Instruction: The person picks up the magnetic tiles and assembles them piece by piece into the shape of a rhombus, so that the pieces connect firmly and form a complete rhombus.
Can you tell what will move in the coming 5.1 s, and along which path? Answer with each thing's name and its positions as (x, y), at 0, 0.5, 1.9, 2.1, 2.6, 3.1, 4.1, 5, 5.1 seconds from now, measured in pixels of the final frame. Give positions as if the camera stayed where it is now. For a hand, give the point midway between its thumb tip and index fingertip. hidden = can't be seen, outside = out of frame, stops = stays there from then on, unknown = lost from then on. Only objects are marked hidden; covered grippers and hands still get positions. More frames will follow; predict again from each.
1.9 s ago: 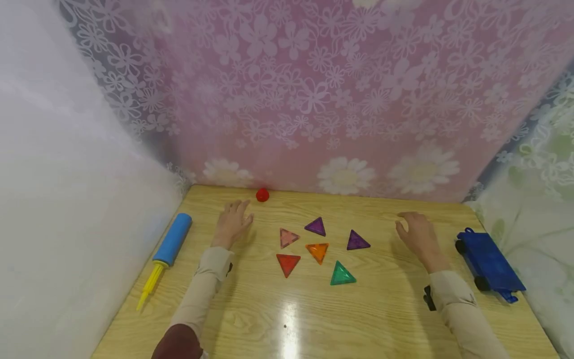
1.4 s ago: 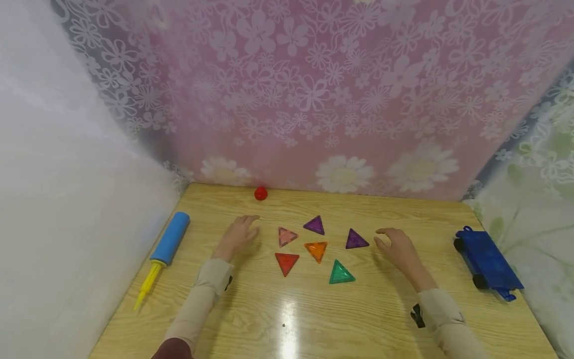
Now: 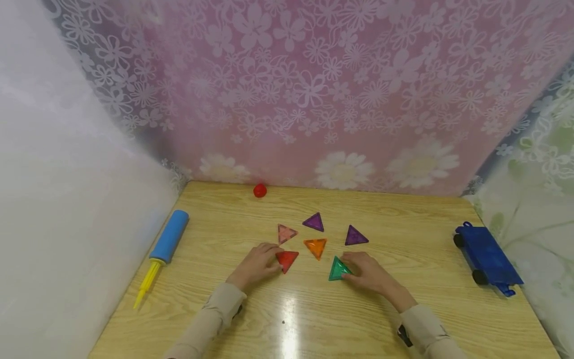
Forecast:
red triangular magnetic tile: (286, 259) (287, 259) (293, 266) (293, 266) (294, 267) (301, 269) (305, 272) stops
green triangular magnetic tile: (339, 270) (339, 271) (339, 275) (338, 274) (336, 273) (332, 274) (321, 276) (319, 280) (319, 280)
left hand: (289, 257) (291, 261) (299, 266) (298, 267) (299, 269) (310, 270) (315, 273) stops
right hand: (347, 266) (344, 271) (340, 271) (338, 271) (337, 270) (333, 272) (322, 274) stops

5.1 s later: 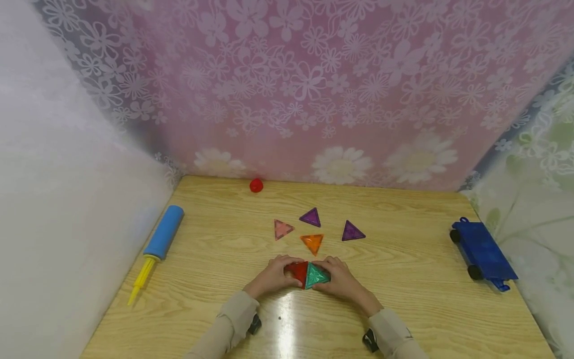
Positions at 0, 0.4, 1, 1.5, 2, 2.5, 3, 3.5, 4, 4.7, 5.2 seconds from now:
orange triangular magnetic tile: (313, 242) (313, 242) (313, 242) (314, 243) (316, 247) (316, 246) (317, 247) (325, 250) (326, 252) (323, 256) (320, 256)
right hand: (318, 274) (318, 274) (320, 256) (320, 254) (323, 257) (326, 249) (326, 247) (333, 249) (334, 251) (331, 255) (326, 255)

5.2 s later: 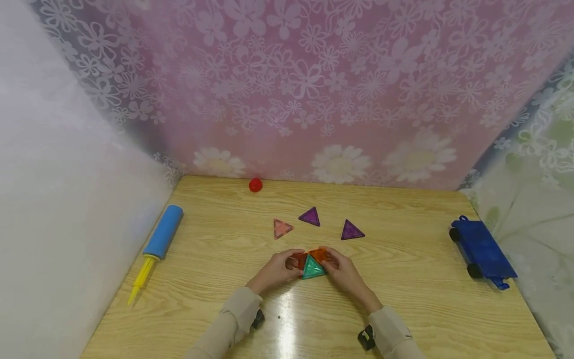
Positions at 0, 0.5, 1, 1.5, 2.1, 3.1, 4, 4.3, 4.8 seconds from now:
green triangular magnetic tile: (312, 268) (312, 269) (311, 271) (313, 271) (312, 266) (301, 266) stops
orange triangular magnetic tile: (319, 255) (317, 257) (314, 258) (312, 258) (308, 256) (297, 256) stops
left hand: (311, 261) (314, 262) (314, 262) (315, 263) (318, 263) (307, 263) (288, 238) (288, 239) (292, 243)

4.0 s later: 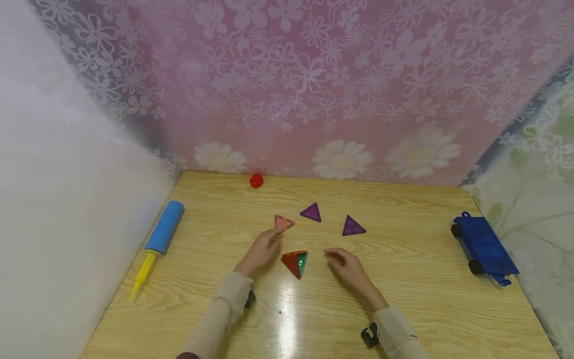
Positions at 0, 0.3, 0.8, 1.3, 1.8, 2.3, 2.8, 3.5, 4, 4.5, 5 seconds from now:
red triangular magnetic tile: (291, 263) (291, 263) (291, 263) (291, 263) (291, 263) (291, 263) (293, 261) (293, 261) (292, 260) (280, 254) (275, 249)
green triangular magnetic tile: (302, 262) (302, 262) (302, 262) (302, 262) (302, 262) (302, 262) (302, 262) (303, 263) (301, 261) (290, 255) (284, 250)
orange triangular magnetic tile: (297, 253) (297, 253) (297, 253) (297, 253) (297, 253) (297, 253) (299, 252) (298, 253) (296, 252) (286, 246) (281, 241)
pink triangular magnetic tile: (283, 223) (283, 223) (289, 227) (292, 228) (294, 229) (296, 232) (295, 232) (296, 233) (309, 238) (312, 240) (316, 242)
left hand: (289, 234) (290, 235) (294, 239) (292, 236) (292, 237) (299, 236) (308, 255) (309, 257) (307, 256) (295, 249) (290, 243)
right hand: (332, 255) (332, 256) (332, 255) (329, 253) (328, 252) (328, 251) (314, 241) (309, 240) (322, 246) unknown

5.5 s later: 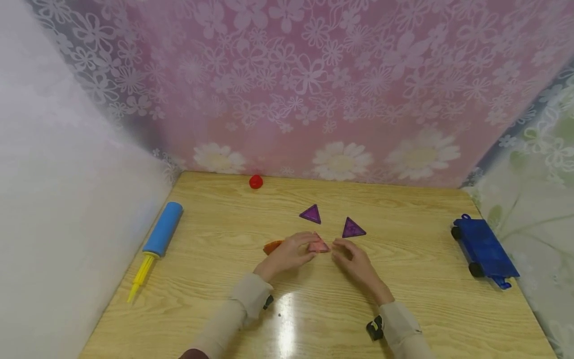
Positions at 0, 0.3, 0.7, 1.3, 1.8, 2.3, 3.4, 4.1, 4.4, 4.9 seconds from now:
purple triangular magnetic tile: (352, 229) (352, 229) (352, 228) (348, 236) (347, 237) (347, 237) (337, 250) (332, 252) stops
left hand: (322, 246) (332, 255) (330, 258) (326, 266) (325, 248) (323, 245) (324, 251) stops
right hand: (338, 247) (347, 242) (350, 240) (351, 244) (355, 236) (353, 238) (337, 251) (332, 254) stops

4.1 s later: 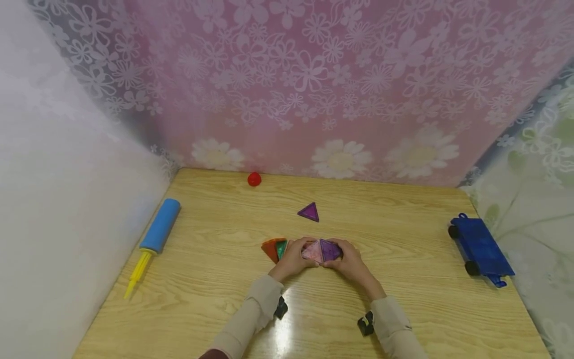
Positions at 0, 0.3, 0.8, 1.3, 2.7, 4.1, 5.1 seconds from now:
purple triangular magnetic tile: (309, 212) (309, 212) (309, 212) (309, 212) (309, 212) (323, 224) (328, 229)
right hand: (331, 252) (331, 254) (331, 254) (331, 245) (324, 227) (335, 237) (338, 225)

